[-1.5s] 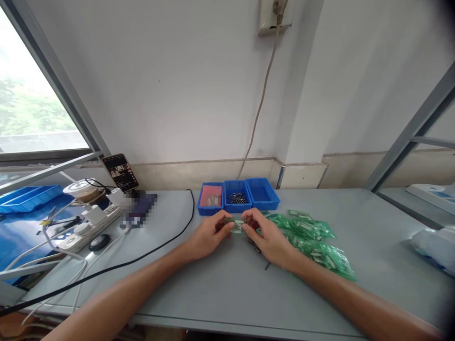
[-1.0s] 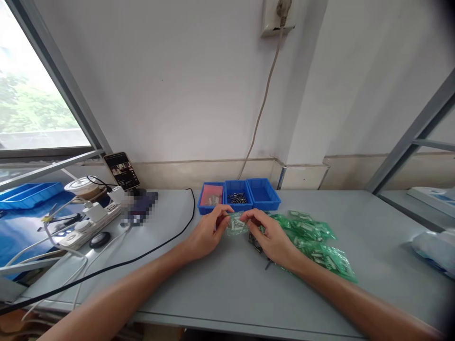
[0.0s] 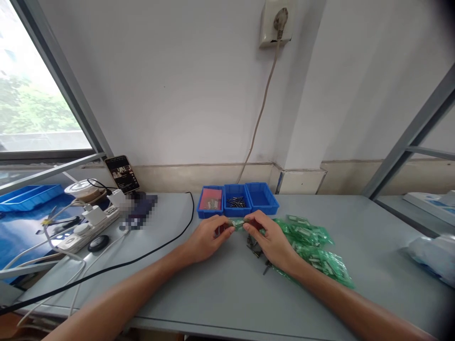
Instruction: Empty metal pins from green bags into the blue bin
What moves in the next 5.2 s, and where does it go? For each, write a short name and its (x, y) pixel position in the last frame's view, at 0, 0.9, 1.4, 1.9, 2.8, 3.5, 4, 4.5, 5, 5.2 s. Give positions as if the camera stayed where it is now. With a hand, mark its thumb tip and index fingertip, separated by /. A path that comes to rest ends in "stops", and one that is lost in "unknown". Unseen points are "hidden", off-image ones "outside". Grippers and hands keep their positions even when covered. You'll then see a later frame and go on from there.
left hand: (233, 228)/(229, 234) (233, 229)/(228, 234) (233, 229)/(229, 234) (233, 229)/(230, 234) (233, 230)/(230, 234) (231, 230)/(232, 236) (232, 232)/(237, 228) (229, 227)/(235, 223) stops

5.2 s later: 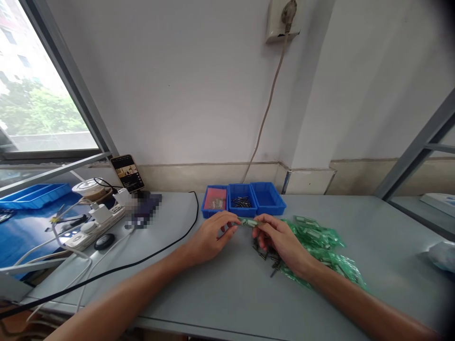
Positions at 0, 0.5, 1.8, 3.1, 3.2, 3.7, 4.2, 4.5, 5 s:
small green plastic bag: (247, 223) (247, 223) (244, 222) (241, 224) (241, 224) (243, 230) stops
left hand: (236, 228)/(241, 225) (234, 227)/(241, 225) (233, 230)/(241, 220) (235, 224)/(234, 225) (236, 224)/(234, 225) (235, 224)/(239, 221) (238, 231)/(241, 226) (237, 229)/(236, 234) (241, 235)/(240, 232)
right hand: (256, 223)/(255, 225) (257, 223)/(255, 226) (249, 225)/(255, 234) (255, 223)/(246, 232) (255, 222)/(246, 232) (255, 225)/(250, 230) (251, 229)/(250, 227) (248, 229)/(251, 231) (250, 228)/(252, 235)

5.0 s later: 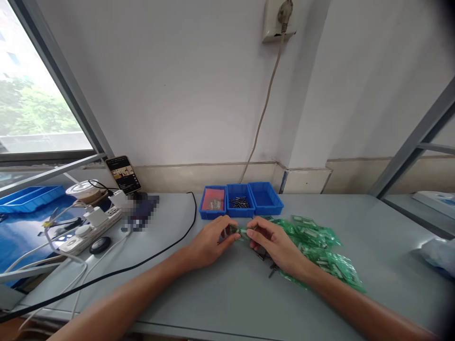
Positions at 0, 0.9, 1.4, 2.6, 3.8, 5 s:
small green plastic bag: (242, 232) (242, 231) (242, 231) (242, 234) (240, 226) (266, 201)
left hand: (239, 236)/(238, 233) (235, 229)/(232, 234) (232, 227)/(237, 220) (238, 233)/(230, 240) (232, 225)/(234, 227) (234, 234)/(236, 233)
right hand: (248, 229)/(250, 236) (253, 224)/(255, 242) (251, 225)/(256, 238) (249, 226)/(252, 226) (252, 223)/(247, 235) (260, 219)/(259, 224)

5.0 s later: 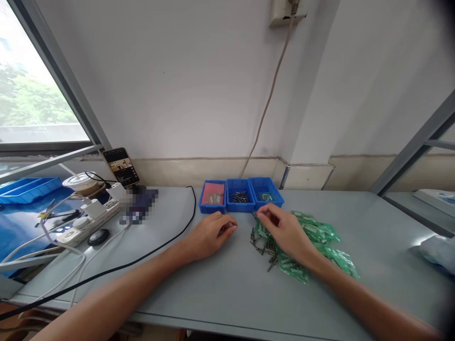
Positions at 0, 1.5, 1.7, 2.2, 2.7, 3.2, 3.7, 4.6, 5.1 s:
left hand: (234, 228)/(236, 227) (238, 239)/(242, 233) (241, 243)/(249, 232) (245, 256)/(254, 248) (242, 247)/(247, 243) (241, 244)/(244, 241) stops
right hand: (260, 214)/(259, 219) (260, 215)/(256, 221) (265, 209)/(264, 213) (265, 207)/(262, 203) (264, 204)/(263, 205) (262, 205)/(257, 206) (258, 205)/(254, 211) (257, 210)/(256, 216) (258, 206)/(259, 215)

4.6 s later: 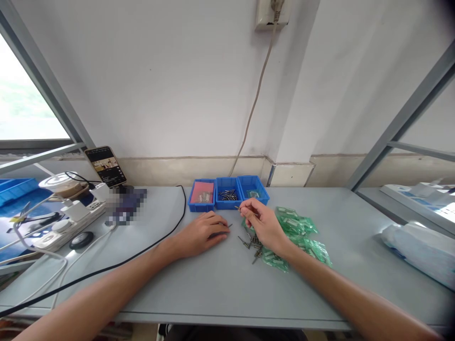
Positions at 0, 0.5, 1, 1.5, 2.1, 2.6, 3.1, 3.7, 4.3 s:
thin metal pin: (238, 208) (243, 203) (239, 208) (241, 208) (244, 201) (235, 206) (242, 204) (234, 201) (234, 200)
left hand: (226, 237)/(231, 233) (226, 237)/(231, 234) (225, 236)/(231, 233) (225, 237)/(231, 233) (225, 235)/(230, 233) (225, 235)/(230, 233) (225, 233)/(229, 232) (223, 229)/(226, 232) (224, 226)/(228, 229)
right hand: (242, 207)/(242, 212) (243, 203)/(244, 212) (243, 211)/(245, 213) (241, 209)/(244, 211) (245, 200)/(244, 203) (241, 207)/(240, 209) (244, 202)/(242, 208) (238, 201)/(236, 208) (236, 201)/(237, 204)

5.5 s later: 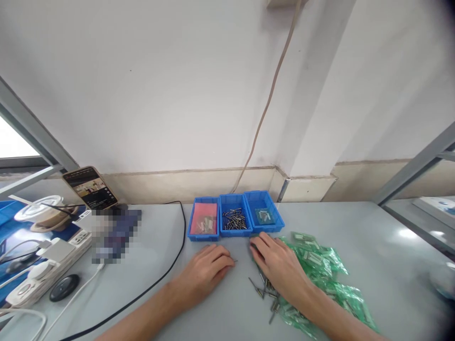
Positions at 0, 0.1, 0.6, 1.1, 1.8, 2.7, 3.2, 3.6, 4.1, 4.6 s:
thin metal pin: hidden hidden (245, 255) (243, 252) (242, 244) (256, 236) (256, 238) (255, 239) (251, 233) (252, 235)
right hand: (255, 245)/(251, 248) (256, 244)/(253, 246) (255, 253)/(243, 252) (252, 253)/(247, 256) (253, 244)/(244, 244) (260, 235)/(256, 234) (260, 238)/(255, 236) (259, 238)/(249, 238) (257, 238)/(251, 232) (258, 239)/(252, 243)

